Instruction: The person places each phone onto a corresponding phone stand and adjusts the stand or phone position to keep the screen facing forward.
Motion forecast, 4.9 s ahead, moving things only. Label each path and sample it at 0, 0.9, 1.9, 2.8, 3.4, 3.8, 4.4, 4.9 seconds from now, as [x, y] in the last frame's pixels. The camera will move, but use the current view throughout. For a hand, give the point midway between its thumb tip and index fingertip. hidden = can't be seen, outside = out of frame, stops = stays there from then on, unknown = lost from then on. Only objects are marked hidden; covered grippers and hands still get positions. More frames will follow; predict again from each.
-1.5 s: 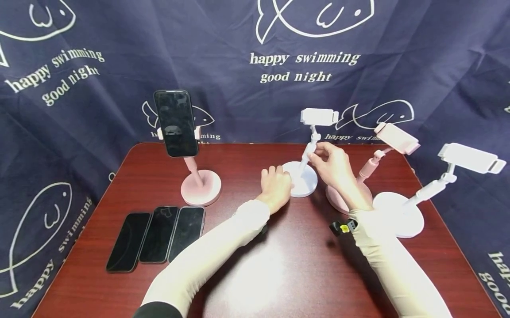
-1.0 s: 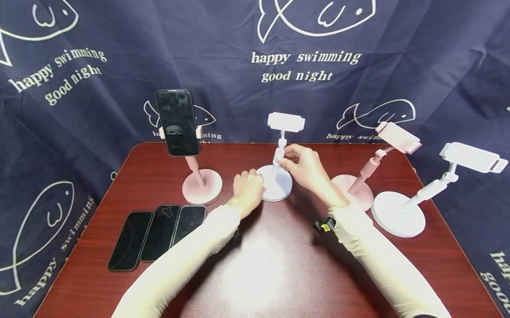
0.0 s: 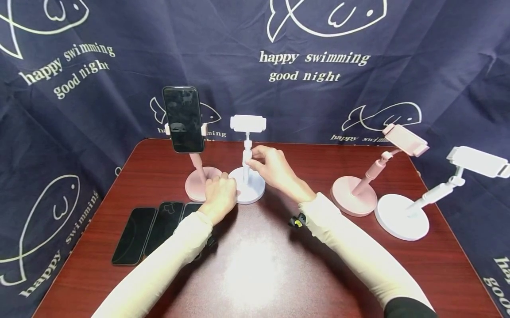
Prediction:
phone in a pale lavender case: [190, 210] [190, 210] [190, 210] [190, 210] [190, 210] [190, 210] [194, 227] [194, 231]
left hand: [239, 191] [236, 191] [234, 194] [230, 208] [193, 201] [189, 211] [192, 220] [194, 219]
right hand: [251, 160] [247, 159] [247, 162] [262, 215] [224, 209] [214, 212] [207, 220] [204, 216]

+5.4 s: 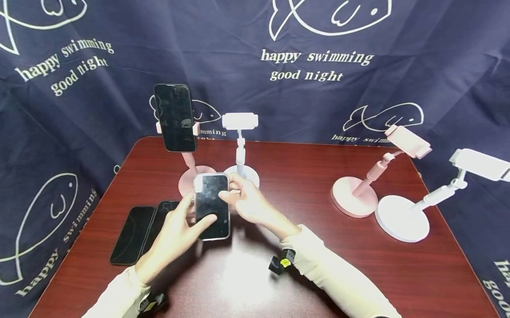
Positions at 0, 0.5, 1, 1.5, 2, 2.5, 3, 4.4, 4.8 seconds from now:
phone in a pale lavender case: [212, 207] [244, 181] [262, 163] [261, 145] [257, 138] [254, 144] [250, 122] [238, 115] [238, 118]
left hand: [215, 206] [242, 187] [257, 168] [254, 149] [250, 143] [249, 139] [234, 116] [233, 114] [231, 121]
right hand: [224, 191] [260, 160] [273, 153] [268, 139] [264, 150] [261, 153] [255, 119] [242, 107] [242, 109]

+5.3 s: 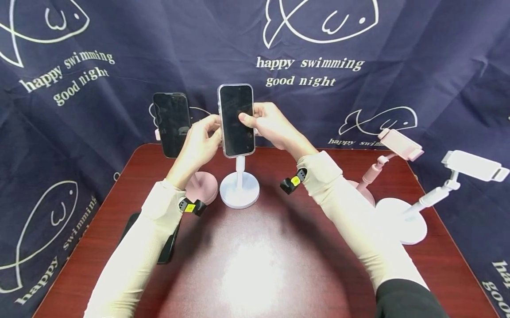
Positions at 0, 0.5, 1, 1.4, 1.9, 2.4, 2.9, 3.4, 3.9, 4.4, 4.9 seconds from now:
phone in a pale lavender case: [237, 120] [243, 121] [243, 121] [243, 122] [245, 121] [244, 123] stops
right hand: [242, 118] [250, 121] [252, 121] [254, 123] [251, 120] [251, 122] [253, 123] [253, 124] [257, 124] stops

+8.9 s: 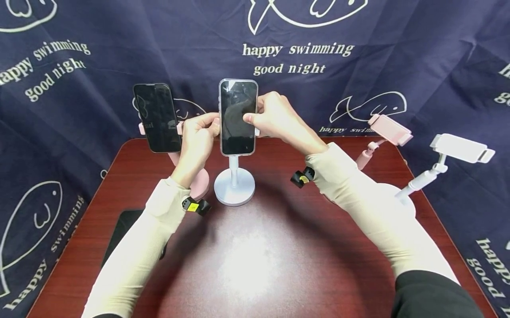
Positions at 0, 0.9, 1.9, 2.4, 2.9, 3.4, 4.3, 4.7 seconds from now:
phone in a pale lavender case: [238, 117] [239, 118] [242, 116] [244, 114] [240, 117] [243, 113] [237, 107] [238, 107]
left hand: [227, 118] [232, 129] [232, 130] [233, 130] [229, 133] [233, 129] [230, 118] [233, 120]

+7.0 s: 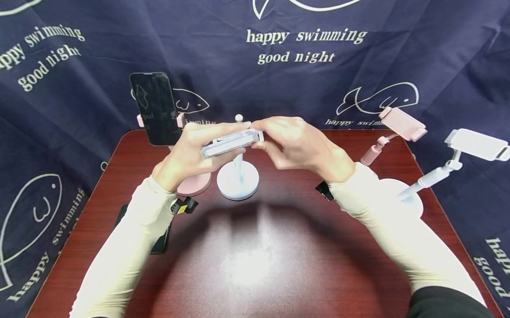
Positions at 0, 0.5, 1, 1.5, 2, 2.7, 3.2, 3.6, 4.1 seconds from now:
pale blue-white phone stand: [238, 162] [238, 162] [238, 162] [238, 162] [238, 162] [235, 151] stops
phone in a pale lavender case: [230, 143] [225, 136] [232, 129] [260, 97] [255, 91] [237, 101] stops
left hand: [249, 139] [242, 139] [241, 141] [212, 104] [234, 118] [243, 109] [242, 114] stops
right hand: [255, 138] [256, 141] [252, 147] [271, 121] [265, 101] [249, 110] [253, 114] stops

